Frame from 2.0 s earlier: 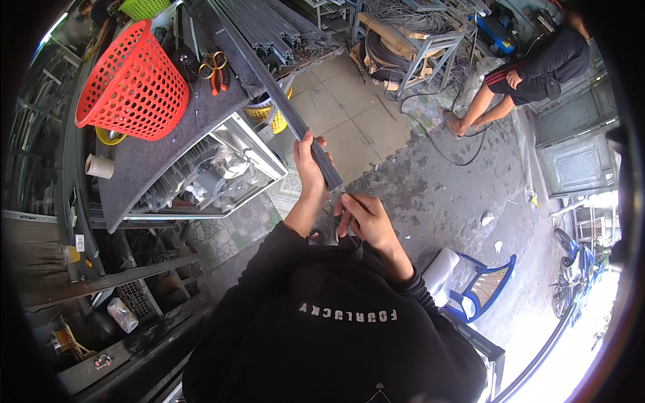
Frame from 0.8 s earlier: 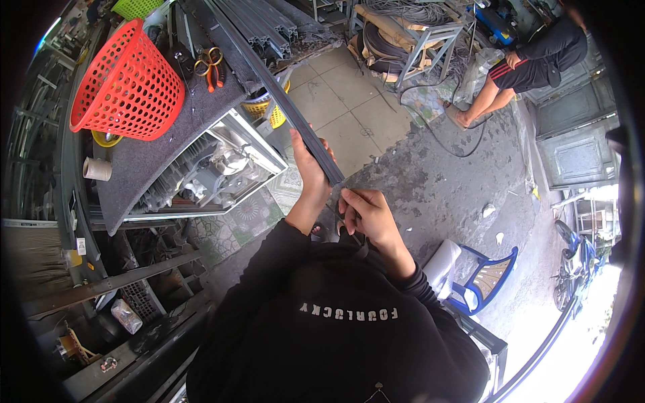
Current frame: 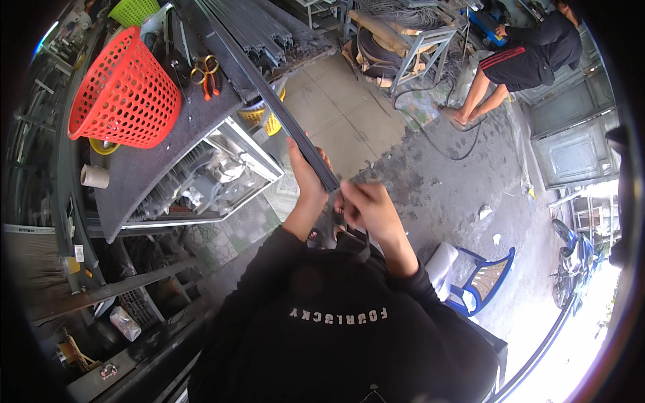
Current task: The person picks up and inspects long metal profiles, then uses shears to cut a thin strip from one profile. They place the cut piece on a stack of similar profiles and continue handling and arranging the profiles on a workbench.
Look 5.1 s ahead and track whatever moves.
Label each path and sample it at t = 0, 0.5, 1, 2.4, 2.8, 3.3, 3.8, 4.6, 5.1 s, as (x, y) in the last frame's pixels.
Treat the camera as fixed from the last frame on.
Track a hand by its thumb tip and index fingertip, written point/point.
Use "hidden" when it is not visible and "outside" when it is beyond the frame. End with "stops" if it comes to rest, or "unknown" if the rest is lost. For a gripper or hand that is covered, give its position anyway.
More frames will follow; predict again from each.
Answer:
long dark gray metal profile: (270, 99) (273, 103) (276, 106) (291, 124) (273, 102) (255, 77) stops
thin black rubber strip: (341, 193) (338, 203) (341, 198) (350, 205) (352, 220) (340, 195) (351, 217) (356, 220) (350, 215)
left hand: (284, 139)/(308, 134) (295, 136)/(306, 134) stops
right hand: (345, 183)/(339, 208) (344, 201)/(339, 223) (342, 198)/(337, 220) (353, 205)/(347, 224) (358, 229)/(355, 248) (343, 197)/(339, 219) (358, 212)/(345, 236) (371, 238)/(362, 256) (357, 213)/(347, 232)

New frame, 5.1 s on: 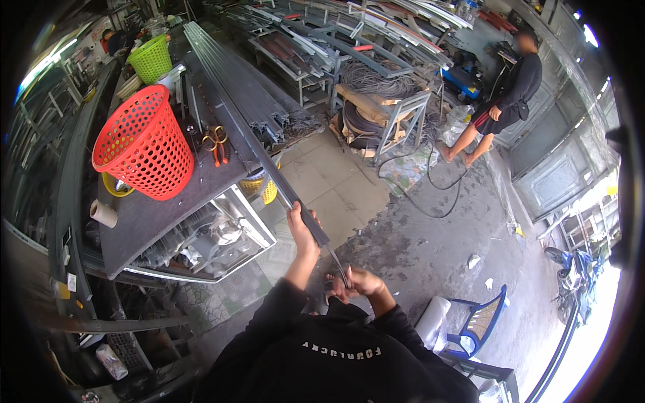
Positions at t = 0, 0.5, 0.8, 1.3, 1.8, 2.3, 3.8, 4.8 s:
thin black rubber strip: (340, 268) (340, 272) (344, 271) (338, 261) (346, 273) (329, 255) (338, 269) (339, 270)
right hand: (346, 266)/(338, 284) (335, 247)/(325, 261) (356, 285)/(351, 299) (342, 270)/(342, 287) (352, 273)/(342, 290) (332, 252)/(324, 266) (340, 264)/(335, 283) (348, 270)/(339, 288)

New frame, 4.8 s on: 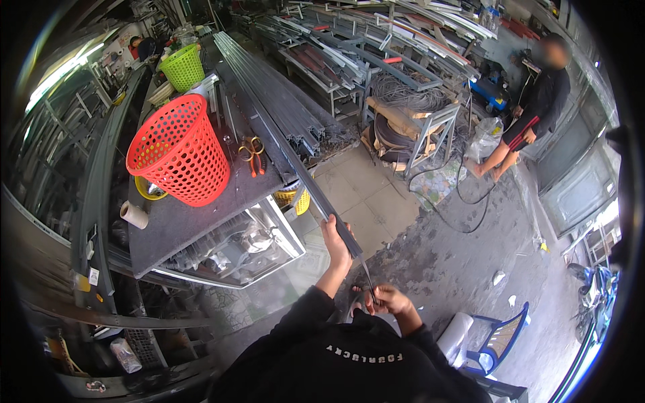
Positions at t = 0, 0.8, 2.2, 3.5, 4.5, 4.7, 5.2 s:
thin black rubber strip: (370, 282) (369, 280) (367, 274) (370, 270) (372, 287) (378, 289) (383, 289)
right hand: (378, 283)/(368, 300) (377, 287)/(370, 305) (371, 264)/(359, 284) (367, 263)/(362, 275) (359, 249)/(353, 265) (359, 252)/(355, 269) (358, 253)/(356, 272)

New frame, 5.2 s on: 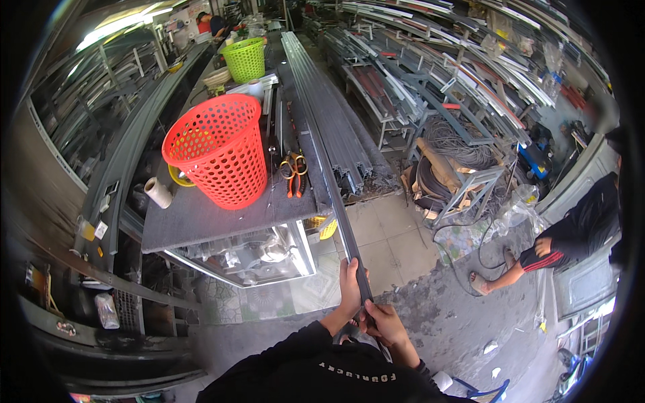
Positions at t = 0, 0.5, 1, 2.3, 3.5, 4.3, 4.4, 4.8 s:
long dark gray metal profile: (330, 181) (332, 182) (344, 218) (344, 218) (347, 189) hidden hidden hidden
thin black rubber strip: (381, 343) (389, 325) (391, 324) (381, 324) (286, 272) (308, 181) (317, 164) (317, 166)
yellow-handled scissors: (292, 164) (292, 164) (290, 157) (398, 299) (204, 225) stops
left hand: (353, 258)/(358, 265) (347, 279)/(366, 284) (385, 339)/(392, 337) (383, 340)/(390, 343) (279, 281)/(292, 291) (311, 174)/(329, 174) (315, 151)/(331, 148) (313, 148)/(326, 143)
right hand: (369, 302)/(361, 319) (326, 191)/(342, 194) (293, 165)/(295, 166) (405, 310)/(419, 299) (361, 291)/(378, 284) (366, 137)/(366, 138) (359, 130)/(358, 131) (341, 140)/(346, 128)

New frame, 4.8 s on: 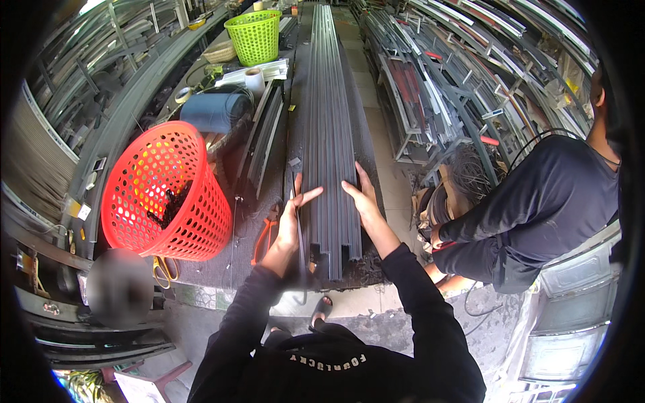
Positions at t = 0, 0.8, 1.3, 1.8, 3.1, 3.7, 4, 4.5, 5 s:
thin black rubber strip: (299, 222) (295, 236) (281, 332) outside hidden hidden hidden hidden hidden
left hand: (299, 197)/(320, 188) (292, 219)/(301, 196) (268, 327)/(302, 315) (303, 397)/(316, 389) outside unknown
right hand: (343, 183)/(355, 164) (347, 194)/(359, 180) (300, 351)/(300, 344) outside outside unknown

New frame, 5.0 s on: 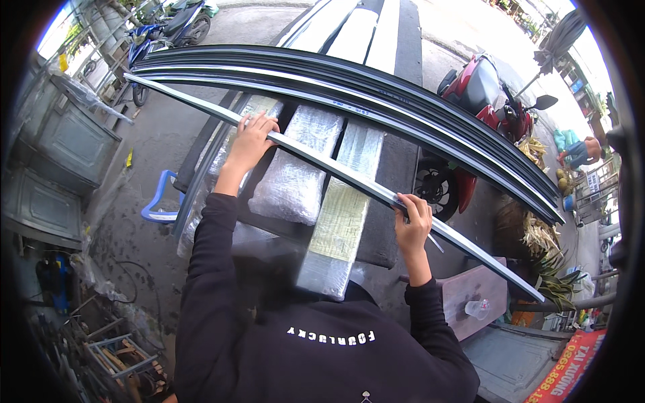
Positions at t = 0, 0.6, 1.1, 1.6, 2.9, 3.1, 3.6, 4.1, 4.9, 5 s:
long silver and gray metal profile: (333, 167) (337, 194) (344, 181) (333, 200) (332, 212) (332, 210) (328, 206) (310, 242) stops
long silver and gray metal profile: (345, 108) (345, 108) (345, 108) (349, 110) (336, 146) stops
long silver and gray metal profile: (348, 96) (348, 96) (348, 96) (348, 96) (348, 96) (348, 96) (348, 96) (348, 96) (339, 104) (337, 109)
left hand: (274, 142)/(275, 130) (255, 167)/(259, 155) (320, 184)/(321, 165) (302, 195)/(308, 181) (297, 202)/(308, 191) (299, 201)/(308, 189) (296, 199)/(304, 188) (288, 238)/(302, 227) (304, 240)/(302, 227) (304, 239)/(302, 227)
right hand: (399, 207)/(403, 194) (396, 218)/(407, 193) (441, 151)/(440, 150) (409, 145)/(411, 133) (408, 144)/(411, 146) (396, 147)/(401, 149) (395, 239)/(408, 221) (388, 276)/(395, 259) (389, 128)/(387, 122) (390, 133)/(387, 129)

